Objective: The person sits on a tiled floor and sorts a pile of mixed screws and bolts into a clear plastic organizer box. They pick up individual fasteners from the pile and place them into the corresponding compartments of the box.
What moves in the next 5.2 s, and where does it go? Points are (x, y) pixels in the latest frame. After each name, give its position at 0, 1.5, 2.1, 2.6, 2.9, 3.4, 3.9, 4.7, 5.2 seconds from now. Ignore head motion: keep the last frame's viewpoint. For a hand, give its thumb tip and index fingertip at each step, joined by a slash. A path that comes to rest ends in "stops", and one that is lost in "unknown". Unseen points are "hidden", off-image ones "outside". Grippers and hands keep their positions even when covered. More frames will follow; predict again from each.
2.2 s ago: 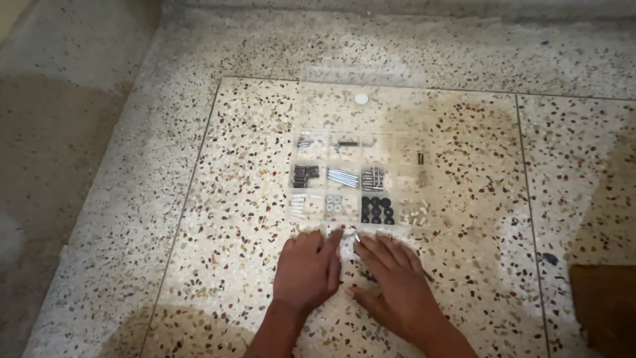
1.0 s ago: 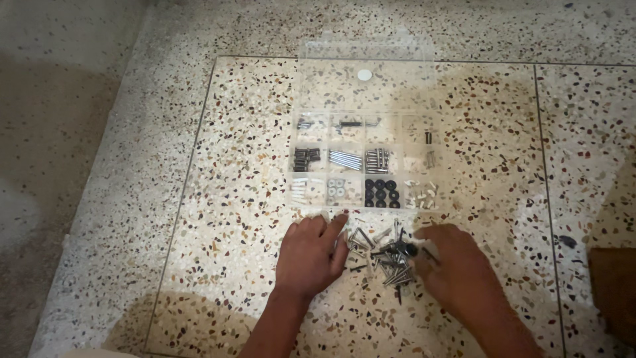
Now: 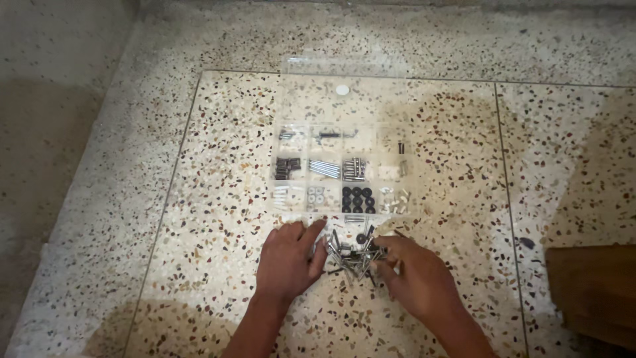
clear plastic organizer box: (342, 150) (342, 150) (345, 142) (331, 135) stops
left hand: (322, 242)/(322, 222) (391, 283)/(389, 257) (278, 212)/(259, 208) (300, 201)/(266, 198) (305, 204)/(275, 202) (307, 204)/(281, 202) (316, 210)/(304, 205) (308, 235)/(306, 222) (360, 283)/(352, 259)
right hand: (372, 268)/(376, 243) (401, 237)/(429, 195) (406, 213)/(419, 194) (403, 223)/(404, 200) (405, 217)/(402, 190) (395, 233)/(392, 222) (385, 238)/(381, 221) (405, 261)/(408, 242) (394, 275)/(396, 265)

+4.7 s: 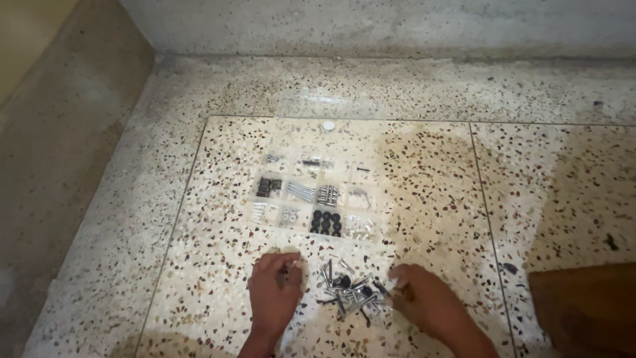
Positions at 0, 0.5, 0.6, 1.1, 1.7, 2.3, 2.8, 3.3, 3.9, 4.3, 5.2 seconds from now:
short silver screw: hidden (376, 303) (377, 300) (367, 291) (368, 278) (393, 261) (388, 223) (357, 186) stops
left hand: (298, 271)/(297, 260) (349, 319)/(341, 295) (350, 318)/(342, 294) (365, 300)/(363, 289) (356, 286)/(356, 285) (315, 246)/(307, 247) stops
right hand: (391, 297)/(394, 278) (381, 310)/(382, 301) (380, 306)/(381, 298) (374, 290)/(364, 284) (379, 266)/(372, 269) (409, 259)/(405, 250) (394, 227)/(393, 223) (364, 192)/(364, 188) (370, 193)/(370, 192) (369, 192)/(368, 189) (365, 194)/(363, 193)

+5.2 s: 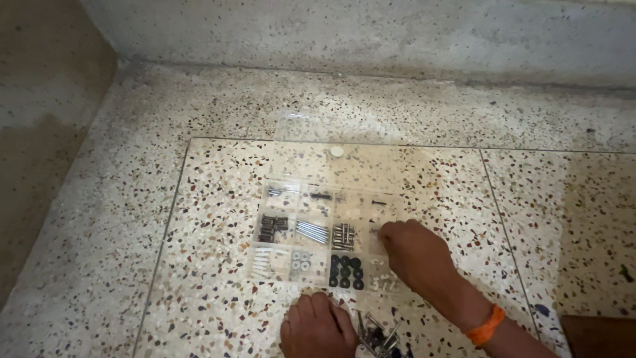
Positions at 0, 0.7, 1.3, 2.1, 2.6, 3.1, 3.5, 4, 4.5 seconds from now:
right hand: (388, 241)/(384, 239) (399, 235)/(397, 231) (398, 241)/(396, 232) (393, 239)/(397, 237) (395, 239)/(390, 239) (385, 237)/(392, 239) (382, 236)/(391, 241) (374, 236)/(388, 241) (376, 237)/(385, 235)

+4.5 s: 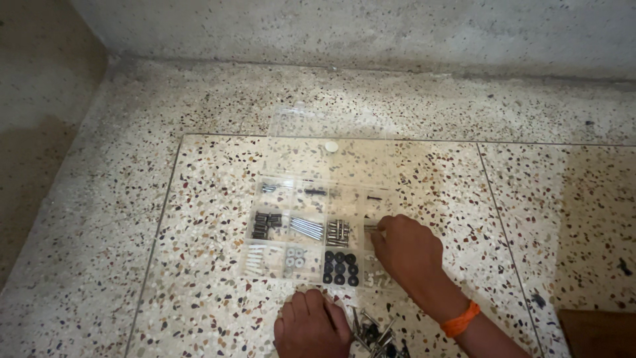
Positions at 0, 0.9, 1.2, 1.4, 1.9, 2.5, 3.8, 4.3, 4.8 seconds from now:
pile of mixed screws and bolts: (377, 336) (377, 336) (377, 336) (377, 336) (377, 336) (377, 336) (377, 336) outside outside
left hand: (329, 300)/(320, 297) (330, 302)/(320, 297) (329, 300)/(320, 300) (327, 299)/(320, 300) (326, 301)/(319, 300) (328, 301)/(320, 302) (322, 321)/(316, 312) outside/(346, 332) outside/(362, 352)
right hand: (372, 233)/(381, 231) (382, 239)/(385, 231) (382, 236)/(385, 244) (380, 245)/(376, 230) (378, 247)/(374, 235) (385, 250)/(378, 243) outside/(393, 314) outside/(374, 339) outside/(381, 345)

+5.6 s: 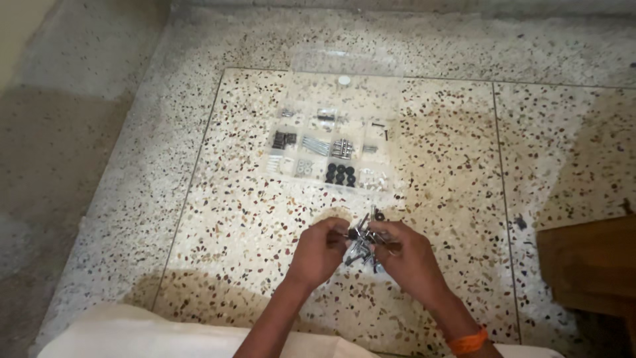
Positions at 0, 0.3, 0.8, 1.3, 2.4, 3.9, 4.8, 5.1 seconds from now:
pile of mixed screws and bolts: (364, 240) (362, 240) (364, 240) (371, 238) (376, 221) stops
long silver bolt: hidden hidden hidden hidden (385, 249) (361, 169) (306, 126) (307, 129)
left hand: (344, 243)/(346, 226) (338, 237)/(338, 224) (345, 259)/(345, 220) (355, 243)/(361, 234) (330, 208)/(319, 209) (331, 206)/(319, 201) (339, 214)/(327, 212) (338, 216)/(326, 213)
right hand: (373, 249)/(371, 226) (370, 251)/(369, 225) (357, 271)/(376, 210) (365, 245)/(365, 227) (385, 253)/(397, 251) (371, 164)/(367, 158) (311, 132)/(316, 129) (315, 135)/(319, 134)

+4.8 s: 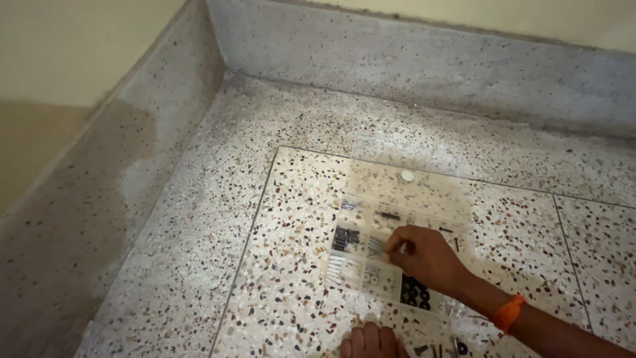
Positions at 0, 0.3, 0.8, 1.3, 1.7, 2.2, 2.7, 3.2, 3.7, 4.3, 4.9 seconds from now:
pile of mixed screws and bolts: (445, 351) (445, 351) (445, 351) (445, 351) (445, 351) (445, 351) (445, 351) (445, 351) outside outside outside
left hand: (398, 347)/(386, 344) (398, 349)/(385, 345) (394, 347)/(383, 349) (396, 353)/(382, 346) (397, 355)/(384, 346) (419, 333)/(408, 331) (425, 356)/(410, 357) outside outside outside outside/(432, 357)
right hand: (389, 257)/(392, 253) (391, 260)/(392, 257) (385, 261)/(393, 259) (386, 259)/(394, 255) (386, 266)/(400, 260) outside outside outside outside/(486, 351) outside outside

